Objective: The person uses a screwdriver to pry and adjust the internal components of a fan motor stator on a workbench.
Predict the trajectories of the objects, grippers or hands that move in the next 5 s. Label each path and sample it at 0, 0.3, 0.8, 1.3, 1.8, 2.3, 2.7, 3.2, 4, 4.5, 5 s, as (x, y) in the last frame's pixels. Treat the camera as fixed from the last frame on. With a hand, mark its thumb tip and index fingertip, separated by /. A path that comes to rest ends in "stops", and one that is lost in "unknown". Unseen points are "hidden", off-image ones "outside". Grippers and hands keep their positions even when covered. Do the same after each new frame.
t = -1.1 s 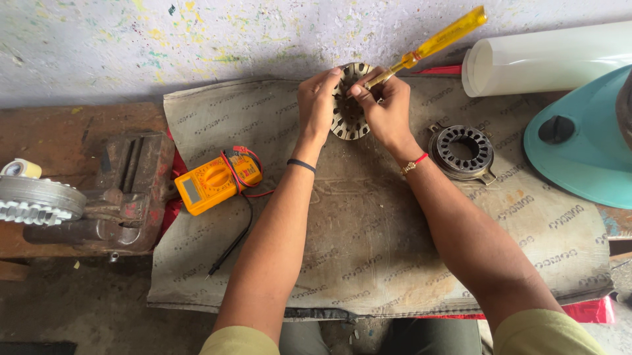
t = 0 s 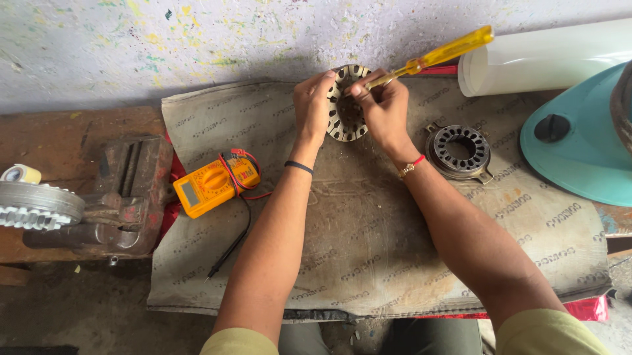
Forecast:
yellow-handled screwdriver: (420, 64) (419, 65) (427, 67) (419, 57) (414, 58) (418, 50) (414, 54) (414, 51) (421, 57) (420, 42) (409, 38)

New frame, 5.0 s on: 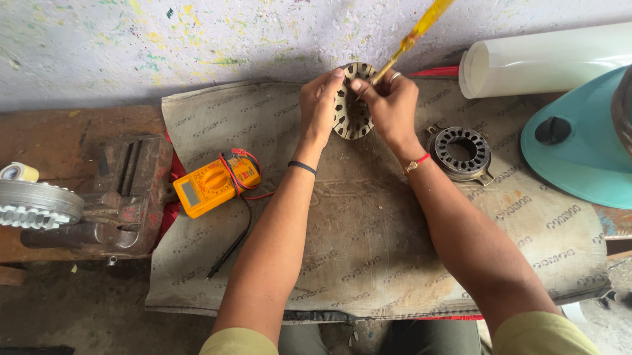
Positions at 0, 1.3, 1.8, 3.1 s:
yellow-handled screwdriver: (412, 37) (430, 49) (431, 48) (431, 61)
left hand: (339, 72)/(344, 68) (336, 73)/(333, 87) (334, 77)/(331, 85) (323, 79)/(315, 91)
right hand: (357, 82)/(365, 85) (367, 76)/(371, 85) (367, 74)/(374, 83) (363, 78)/(373, 90)

